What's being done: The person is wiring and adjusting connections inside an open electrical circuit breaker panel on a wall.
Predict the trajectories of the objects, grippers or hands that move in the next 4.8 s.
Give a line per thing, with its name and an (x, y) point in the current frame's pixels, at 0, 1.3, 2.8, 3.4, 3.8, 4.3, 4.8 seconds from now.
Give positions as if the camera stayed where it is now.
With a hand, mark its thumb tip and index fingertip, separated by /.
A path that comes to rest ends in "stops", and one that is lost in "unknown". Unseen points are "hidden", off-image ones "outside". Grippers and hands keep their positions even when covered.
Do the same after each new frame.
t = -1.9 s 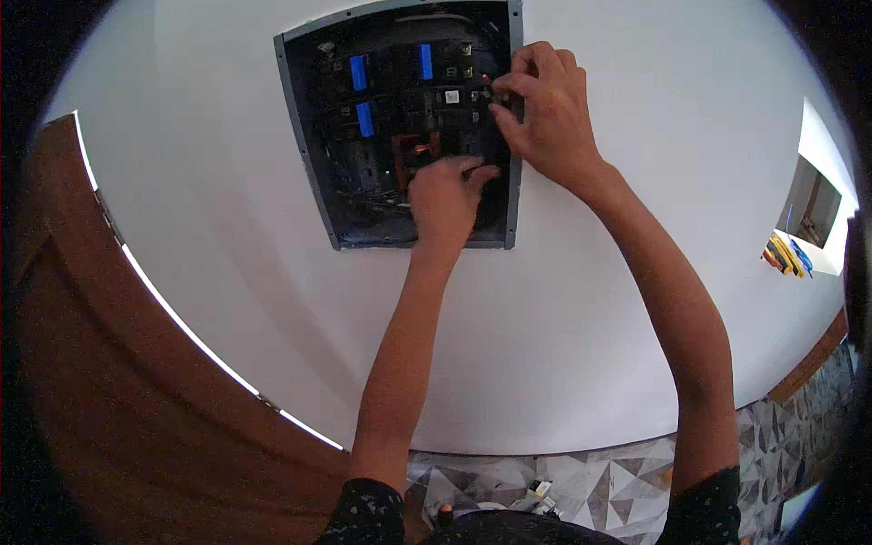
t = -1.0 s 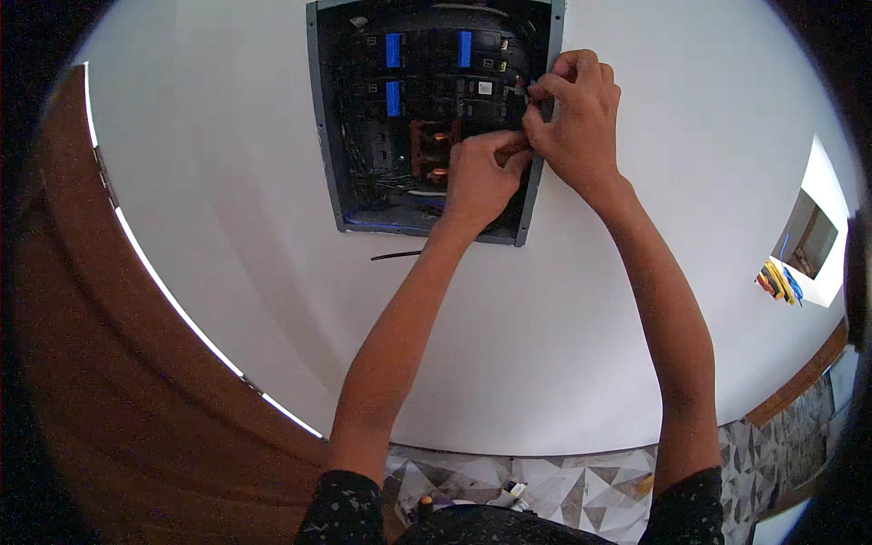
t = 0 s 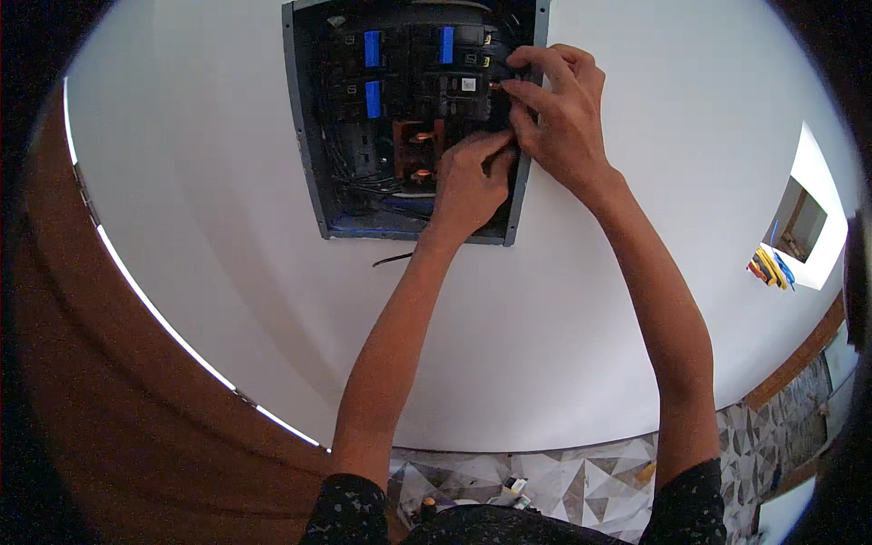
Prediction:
gray and yellow screwdriver: (429, 507) hidden (666, 198) (660, 175) (683, 153) (610, 167) (567, 166)
left hand: (506, 153)/(512, 134) (533, 108)/(504, 90) (509, 151)/(501, 131) (499, 150)/(488, 123) (546, 232)/(487, 132) (539, 237)/(525, 187) (564, 234)/(536, 165)
right hand: (525, 103)/(510, 86) (445, 520)/(443, 508) (604, 298)/(625, 304) (606, 284)/(635, 296) (597, 292)/(612, 276) (552, 280)/(573, 258) (550, 350)/(567, 257)

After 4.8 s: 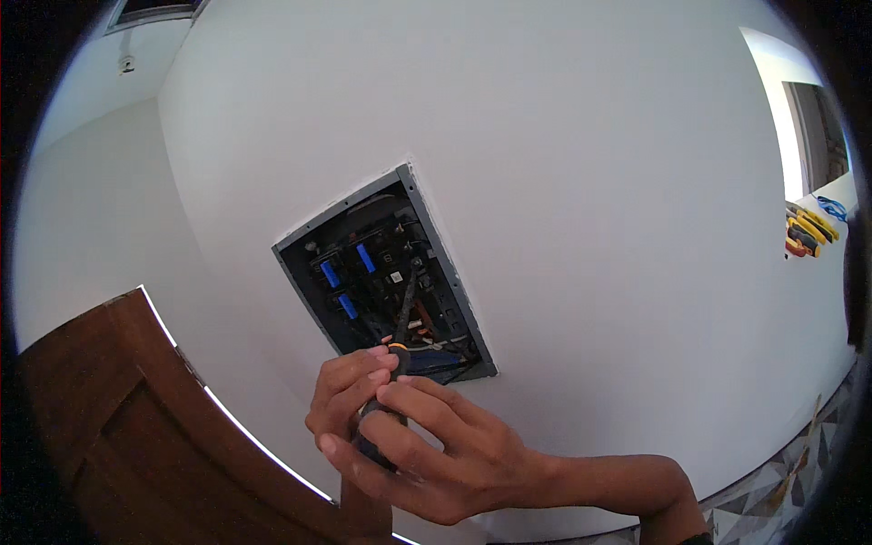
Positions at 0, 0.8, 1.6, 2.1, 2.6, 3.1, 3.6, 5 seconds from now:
gray and yellow screwdriver: (395, 362) (390, 377) (353, 374) (355, 380) (326, 444) (464, 335) (466, 324) (466, 328)
black wire with stripped end: (447, 297) (447, 297) (449, 313) (450, 301) (457, 301) (463, 300) stops
left hand: (398, 406)/(381, 367) (411, 368)/(386, 346) (381, 362)/(337, 347) (379, 355)/(332, 343) (311, 474)/(349, 408) (475, 324)/(461, 322) (477, 316)/(464, 313) (481, 316)/(481, 318)
right hand: (378, 471)/(342, 433) (435, 430)/(432, 400) (449, 280)/(433, 265) (442, 257)/(426, 251) (449, 258)/(438, 251) (455, 260)/(443, 250) (460, 248)/(451, 243) (463, 257)/(443, 254)

